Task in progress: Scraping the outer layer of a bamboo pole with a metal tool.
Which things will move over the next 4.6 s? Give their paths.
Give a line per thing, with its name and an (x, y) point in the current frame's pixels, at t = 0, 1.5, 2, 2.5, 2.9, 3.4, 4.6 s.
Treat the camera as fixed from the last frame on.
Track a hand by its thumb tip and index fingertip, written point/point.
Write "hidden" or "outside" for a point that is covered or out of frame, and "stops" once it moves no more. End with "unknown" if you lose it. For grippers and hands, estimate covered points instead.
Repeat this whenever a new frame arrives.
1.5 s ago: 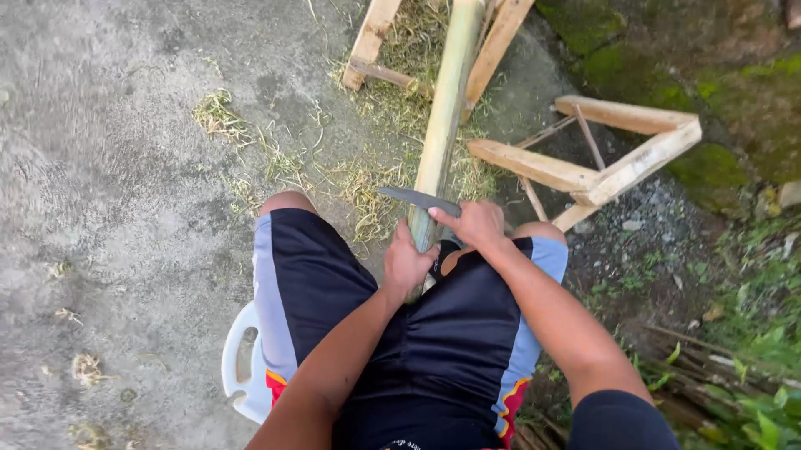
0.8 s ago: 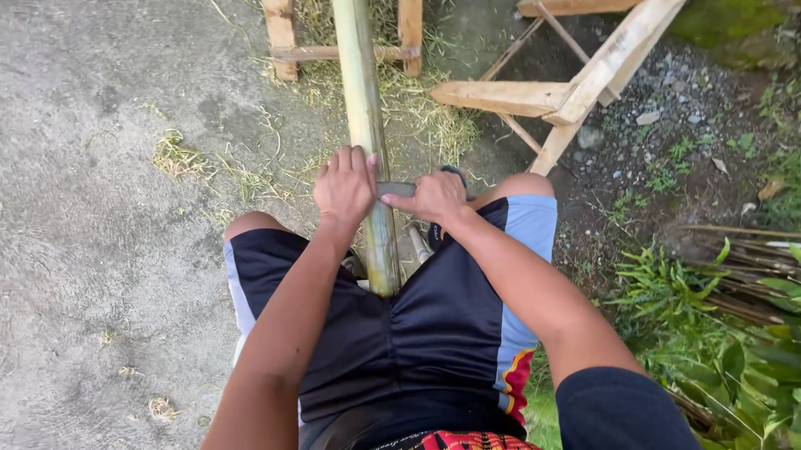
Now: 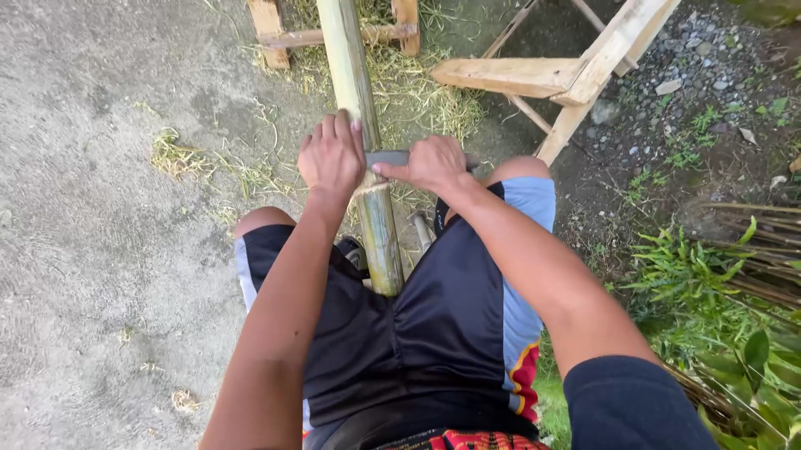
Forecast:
metal knife: (393, 160) (381, 73) (378, 50) (375, 28) (396, 185) (395, 198) (395, 145)
bamboo pole: (358, 125) (358, 125) (358, 125) (358, 125) (370, 123) (373, 109) (375, 109)
left hand: (355, 123)/(342, 114) (340, 26)/(329, 42) unknown
right hand: (375, 174)/(423, 172) (359, 87)/(413, 89) unknown

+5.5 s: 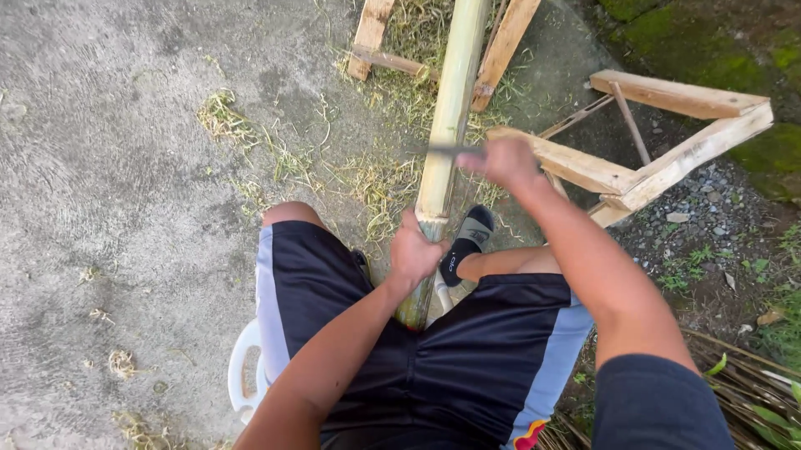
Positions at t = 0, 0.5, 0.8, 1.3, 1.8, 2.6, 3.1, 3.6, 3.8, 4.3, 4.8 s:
metal knife: (466, 153) (463, 140) (465, 122) (471, 126) (475, 94) (456, 142) (478, 78) (479, 73) (477, 76) outside (510, 68)
bamboo pole: (447, 131) (448, 118) (451, 125) (450, 120) (453, 118) (454, 109) (450, 111) (454, 106) (454, 102) (460, 97) (462, 68)
left hand: (446, 242)/(415, 215) (446, 243)/(416, 215) (448, 239)/(416, 207) (448, 240)/(416, 209) (450, 242)/(416, 209) (450, 241)/(416, 208) (450, 241)/(414, 207) (449, 241)/(414, 207) (448, 239)/(415, 206) (453, 242)/(420, 209) (450, 258)/(431, 226)
right hand: (459, 167)/(491, 166) (461, 153)/(496, 154) (463, 136)/(496, 142) (465, 137)/(494, 133) (471, 108)/(508, 115) (460, 153)/(488, 139) (477, 93)/(512, 103) (480, 96)/(511, 91) (480, 91)/(514, 93) (495, 1)/(523, 33) (483, 105)/(495, 121)

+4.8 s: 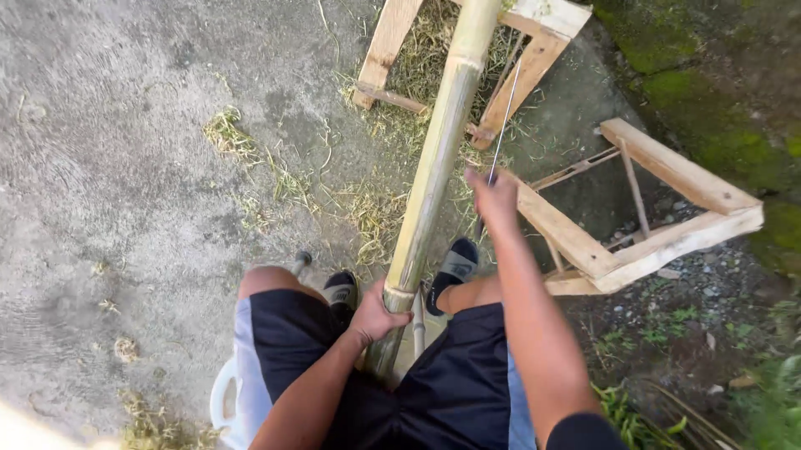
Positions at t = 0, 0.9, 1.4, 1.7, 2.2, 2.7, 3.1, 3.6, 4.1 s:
metal knife: (499, 144) (438, 283) (419, 289) (412, 293) (412, 289) (414, 283) (420, 276) (422, 259) (430, 233)
bamboo pole: (439, 156) (433, 187) (395, 214) stops
left hand: (411, 319)/(401, 282) (425, 303)/(416, 269) (369, 265)/(366, 263) (388, 249)/(388, 241) (391, 247)/(391, 237) (388, 242)/(389, 227) (395, 235)/(397, 231) (398, 210)/(398, 214) (404, 183)/(403, 192)
right hand: (468, 174)/(478, 191) (433, 309)/(468, 314) (431, 311)/(462, 308) (408, 306)/(450, 310) (405, 304)/(450, 310) (407, 298)/(453, 309) (409, 291)/(451, 294) (409, 273)/(455, 281) (418, 246)/(464, 255)

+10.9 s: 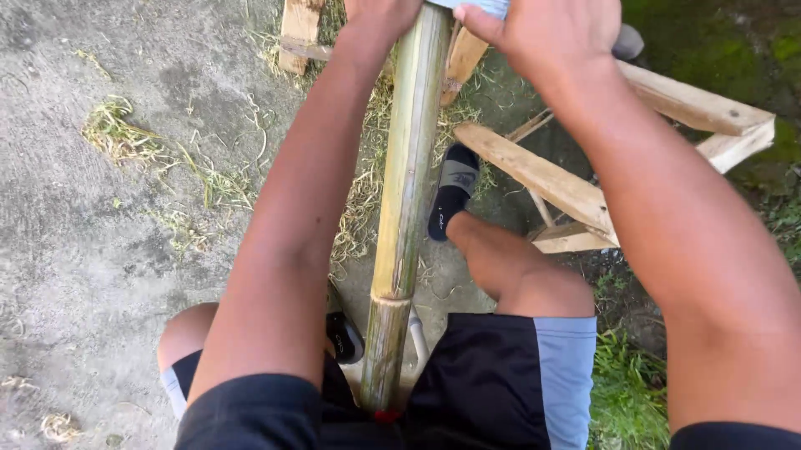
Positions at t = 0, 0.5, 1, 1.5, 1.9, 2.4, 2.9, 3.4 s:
metal knife: hidden (463, 29) (429, 259) (429, 325) (427, 337) (427, 334) (429, 339) (431, 327)
bamboo pole: (408, 169) (408, 169) (408, 200) (403, 232) stops

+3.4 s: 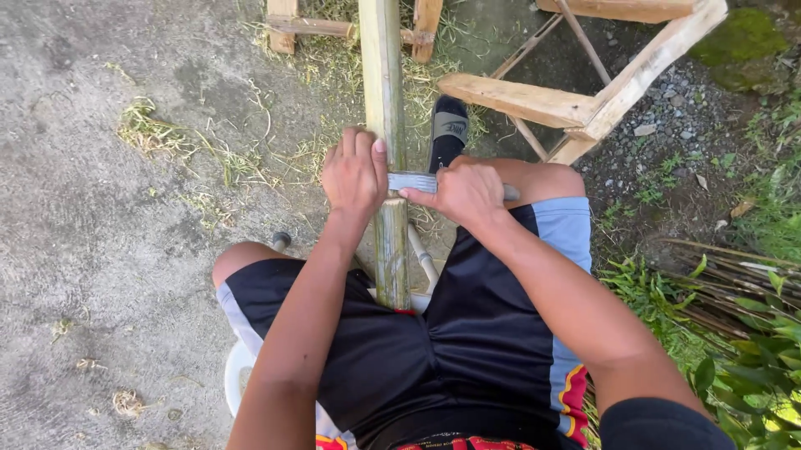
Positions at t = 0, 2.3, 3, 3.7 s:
metal knife: (419, 184) (394, 37) (409, 150) (409, 145)
right hand: (403, 199)/(448, 190) (379, 47)/(415, 52) (395, 166)/(436, 167) (395, 160)/(438, 159)

